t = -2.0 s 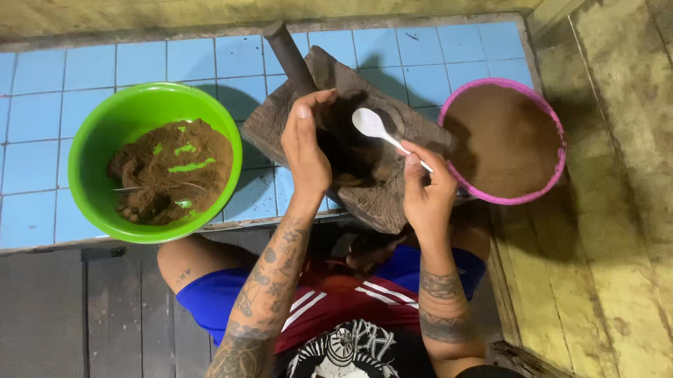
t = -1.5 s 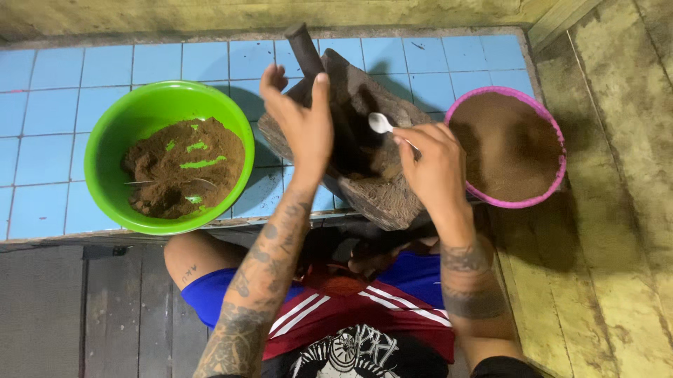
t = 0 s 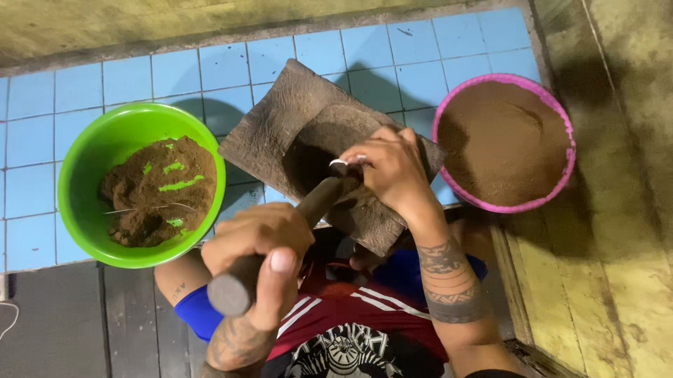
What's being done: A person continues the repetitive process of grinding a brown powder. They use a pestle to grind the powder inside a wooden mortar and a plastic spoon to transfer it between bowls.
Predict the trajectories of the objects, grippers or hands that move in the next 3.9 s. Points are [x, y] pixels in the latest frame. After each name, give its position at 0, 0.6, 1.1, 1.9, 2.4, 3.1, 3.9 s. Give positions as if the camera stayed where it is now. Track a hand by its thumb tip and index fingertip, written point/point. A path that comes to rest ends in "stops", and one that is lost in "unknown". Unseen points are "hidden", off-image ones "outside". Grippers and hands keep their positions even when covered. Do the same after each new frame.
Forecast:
dark wooden pestle: [289, 228] [297, 202] [300, 213] [303, 198] [284, 240] [283, 251] [292, 228]
white plastic spoon: [345, 162] [345, 167] [353, 137] [347, 140] [339, 164] [340, 166] [337, 157]
left hand: [292, 249]/[283, 270] [304, 200]/[305, 217] [324, 214]/[317, 233] [322, 198]/[312, 218] [301, 263]/[299, 296] [325, 259]/[307, 289] [352, 233]/[316, 256]
right hand: [369, 163]/[342, 161] [351, 167]/[334, 160] [353, 133]/[353, 137] [364, 138]/[346, 144] [349, 156]/[332, 162] [344, 165]/[336, 172] [342, 155]/[342, 161]

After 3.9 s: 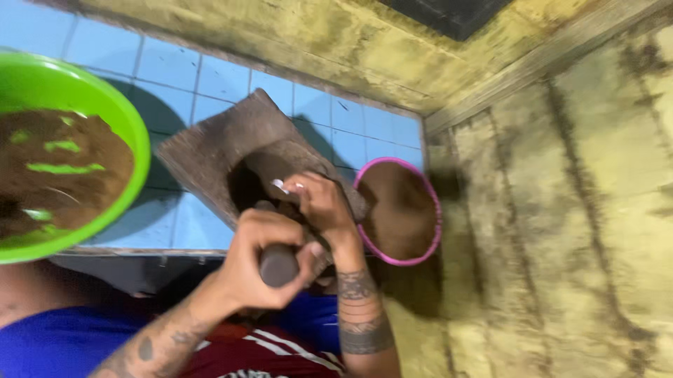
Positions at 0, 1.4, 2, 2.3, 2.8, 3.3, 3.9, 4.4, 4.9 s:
dark wooden pestle: [271, 233] [282, 229] [277, 219] [274, 214] [276, 220] [283, 226] [310, 217] [299, 219] [314, 255]
white plastic spoon: [286, 187] [283, 198] [283, 197] [294, 181] [290, 189] [278, 201] [282, 181] [289, 179] [283, 179]
left hand: [323, 248]/[279, 267] [313, 237]/[283, 265] [309, 230]/[284, 260] [307, 232]/[288, 244] [320, 246]/[301, 264] [307, 257]/[272, 282] [329, 246]/[302, 266] [314, 245]/[294, 260] [342, 330]/[298, 349]
right hand: [296, 185]/[286, 192] [290, 191]/[278, 202] [297, 196]/[282, 198] [302, 184]/[292, 185] [299, 185]/[290, 190] [292, 205]/[275, 208] [279, 200]/[271, 191] [291, 181]/[289, 184] [295, 182]/[280, 182]

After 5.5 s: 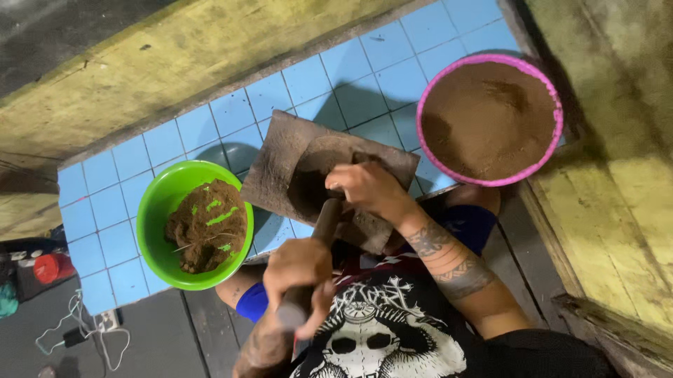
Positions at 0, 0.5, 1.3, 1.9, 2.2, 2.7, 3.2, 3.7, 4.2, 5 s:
dark wooden pestle: [317, 247] [332, 221] [323, 233] [330, 218] [299, 255] [336, 217] [326, 211] [309, 243] [304, 251] [294, 246]
white plastic spoon: [336, 187] [344, 157] [330, 176] [346, 155] [342, 157] [335, 159] [340, 167] [341, 173] stops
left hand: [332, 281]/[317, 297] [354, 239]/[344, 255] [343, 255]/[336, 274] [346, 229]/[339, 248] [309, 295]/[306, 310] [360, 235]/[350, 251] [347, 224]/[339, 238] [339, 274]/[326, 292] [342, 272]/[319, 293] [337, 263]/[326, 287]
right hand: [324, 199]/[338, 196] [352, 161]/[344, 168] [332, 184]/[320, 191] [353, 164]/[344, 165] [345, 182]/[341, 182] [346, 168]/[332, 171] [350, 169]/[341, 175] [333, 168]/[343, 172] [358, 188]/[333, 187] [341, 174]/[337, 181]

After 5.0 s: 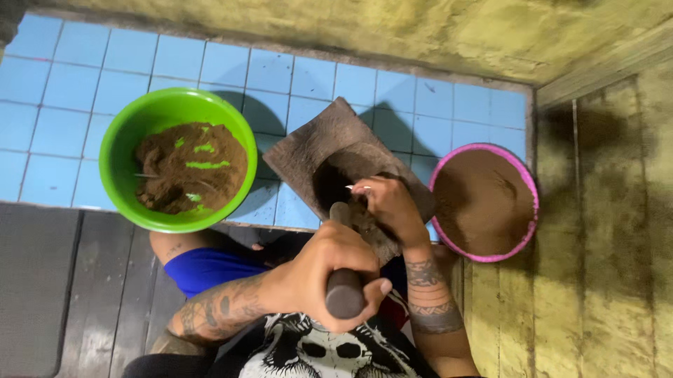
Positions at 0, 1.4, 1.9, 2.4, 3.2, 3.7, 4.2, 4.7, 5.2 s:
dark wooden pestle: [343, 247] [310, 177] [309, 177] [308, 177] [309, 173] [326, 198] [341, 211] [330, 228] [331, 242]
white plastic spoon: [355, 188] [369, 186] [381, 210] [374, 204] [373, 188] [361, 172] [359, 177] [356, 182] [348, 187]
left hand: [387, 282]/[360, 299] [317, 152]/[317, 172] [315, 153]/[315, 174] [311, 154]/[309, 175] [314, 148]/[315, 167] [340, 185]/[331, 207] [356, 209]/[344, 226] [344, 240]/[329, 255] [344, 279]/[321, 292]
right hand: [360, 189]/[352, 193] [368, 179]/[368, 181] [385, 206]/[382, 210] [371, 197]/[376, 204] [386, 194]/[377, 196] [372, 175]/[365, 171] [366, 180]/[358, 180] [359, 176]/[355, 184] [358, 195]/[341, 187]

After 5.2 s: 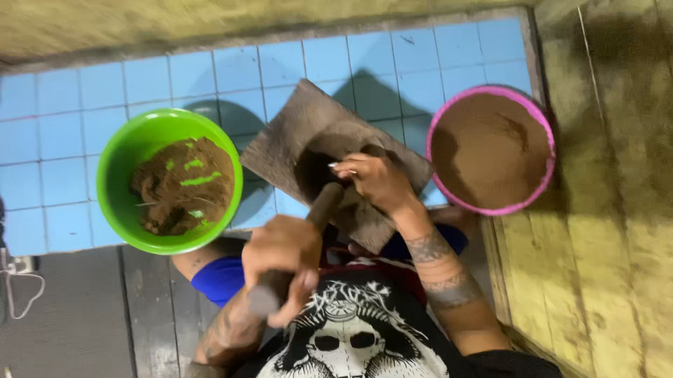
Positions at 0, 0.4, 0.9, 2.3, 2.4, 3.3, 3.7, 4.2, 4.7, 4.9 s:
dark wooden pestle: [301, 237] [308, 195] [299, 214] [300, 228] [322, 200] [312, 199] [296, 229] [304, 223] [318, 199] [303, 217]
white plastic spoon: [340, 167] [365, 145] [350, 154] [356, 146] [357, 144] [366, 149] [359, 144] [342, 165] [365, 148] [348, 170]
left hand: [316, 274]/[302, 289] [312, 193]/[308, 213] [315, 230]/[303, 245] [320, 257]/[311, 278] [340, 213]/[332, 229] [320, 210]/[317, 225] [310, 275]/[298, 292] [320, 251]/[307, 269] [330, 207]/[322, 224] [319, 224]/[311, 247]
right hand: [352, 173]/[332, 169] [366, 144]/[362, 146] [363, 159]/[350, 160] [358, 149]/[355, 151] [362, 149]/[357, 150] [361, 144]/[365, 153] [365, 146]/[358, 147] [339, 179]/[336, 169] [371, 148]/[364, 150] [352, 170]/[345, 175]

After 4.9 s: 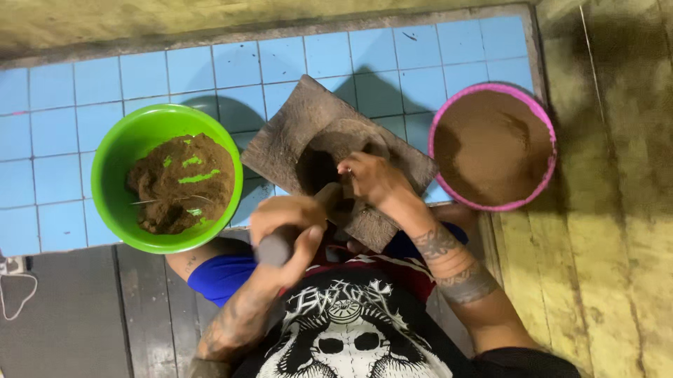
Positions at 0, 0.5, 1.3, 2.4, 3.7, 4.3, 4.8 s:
dark wooden pestle: [305, 218] [328, 212] [301, 214] [321, 199] [325, 241] [323, 222] [333, 208]
white plastic spoon: [347, 170] [350, 152] hidden [354, 147] [349, 158] [353, 163] [355, 148]
left hand: [322, 225]/[313, 248] [347, 227]/[340, 244] [315, 217]/[312, 237] [337, 206]/[332, 220] [351, 283]/[333, 295] [344, 237]/[340, 258] [355, 222]/[348, 238]
right hand: [351, 170]/[344, 175] [357, 161]/[346, 160] [352, 181]/[348, 179] [362, 155]/[350, 152] [352, 158]/[345, 164] [352, 171]/[351, 176] [361, 160]/[348, 157]

